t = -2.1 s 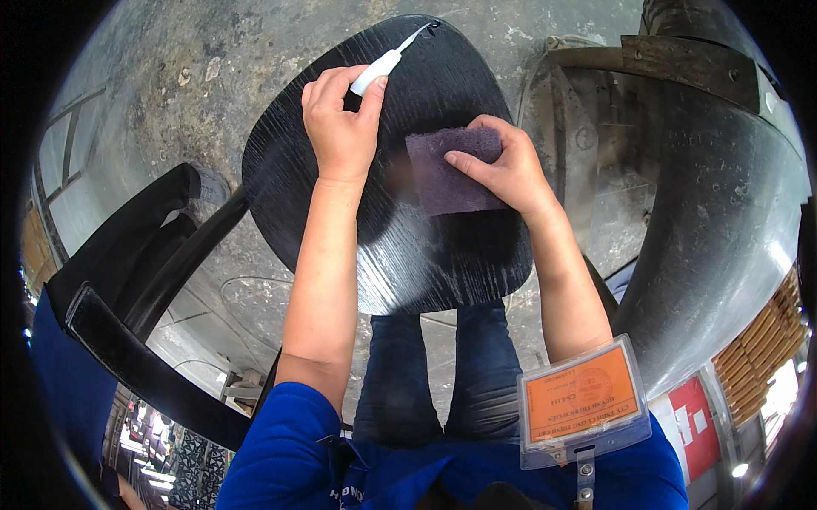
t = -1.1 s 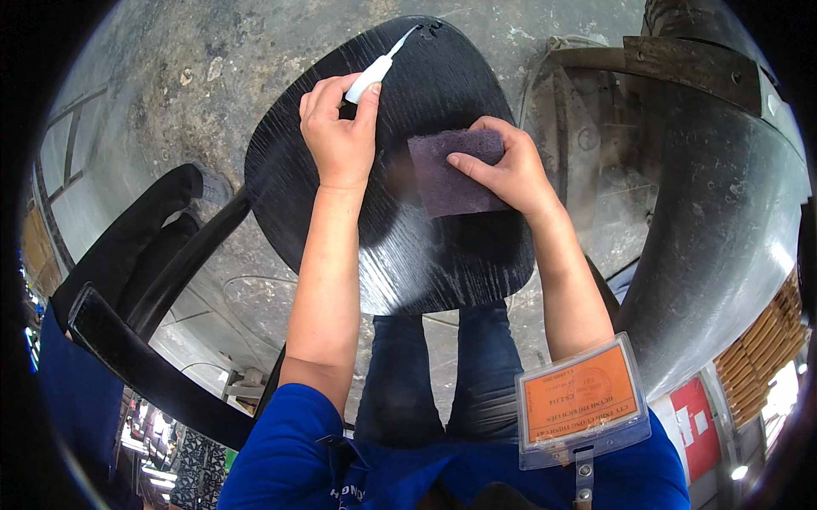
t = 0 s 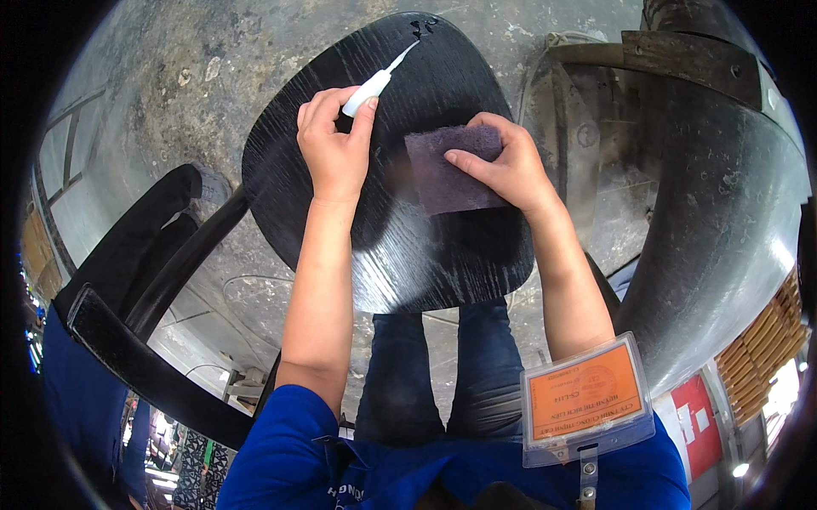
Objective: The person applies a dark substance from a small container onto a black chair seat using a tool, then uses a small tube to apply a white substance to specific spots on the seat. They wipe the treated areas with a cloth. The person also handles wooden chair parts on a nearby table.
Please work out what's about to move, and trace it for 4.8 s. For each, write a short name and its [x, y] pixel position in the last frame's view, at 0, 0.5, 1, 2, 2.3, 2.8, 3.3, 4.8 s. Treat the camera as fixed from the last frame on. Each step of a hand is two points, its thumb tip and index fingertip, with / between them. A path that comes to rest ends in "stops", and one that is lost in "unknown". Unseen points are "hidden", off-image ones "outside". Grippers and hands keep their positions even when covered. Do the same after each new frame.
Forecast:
white glue bottle with thin nozzle: [369, 91] [369, 91] [308, 32] [341, 21] stops
purple abrasive cloth pad: [454, 170] [456, 169] [517, 80] [444, 51] [454, 48] [466, 62] [482, 73] [447, 58]
left hand: [370, 101]/[359, 93] [371, 103]/[359, 95] [325, 39]/[307, 42] [352, 26]/[328, 28] stops
right hand: [449, 156]/[464, 142] [450, 158]/[464, 142] [499, 98]/[505, 76] [411, 91]/[413, 37] [438, 90]/[434, 38] [445, 92]/[434, 35] [455, 88]/[446, 36] [442, 44]/[461, 37]

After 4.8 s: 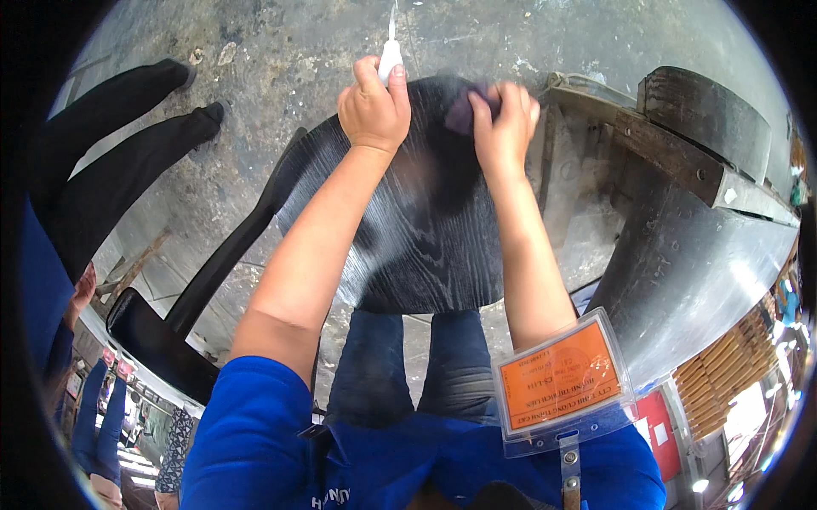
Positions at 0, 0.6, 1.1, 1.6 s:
purple abrasive cloth pad: [471, 110] [463, 102] [449, 82] [458, 112]
right hand: [469, 96]/[487, 93] [465, 89]/[483, 92] [454, 87]/[471, 93] [456, 99]/[471, 106]

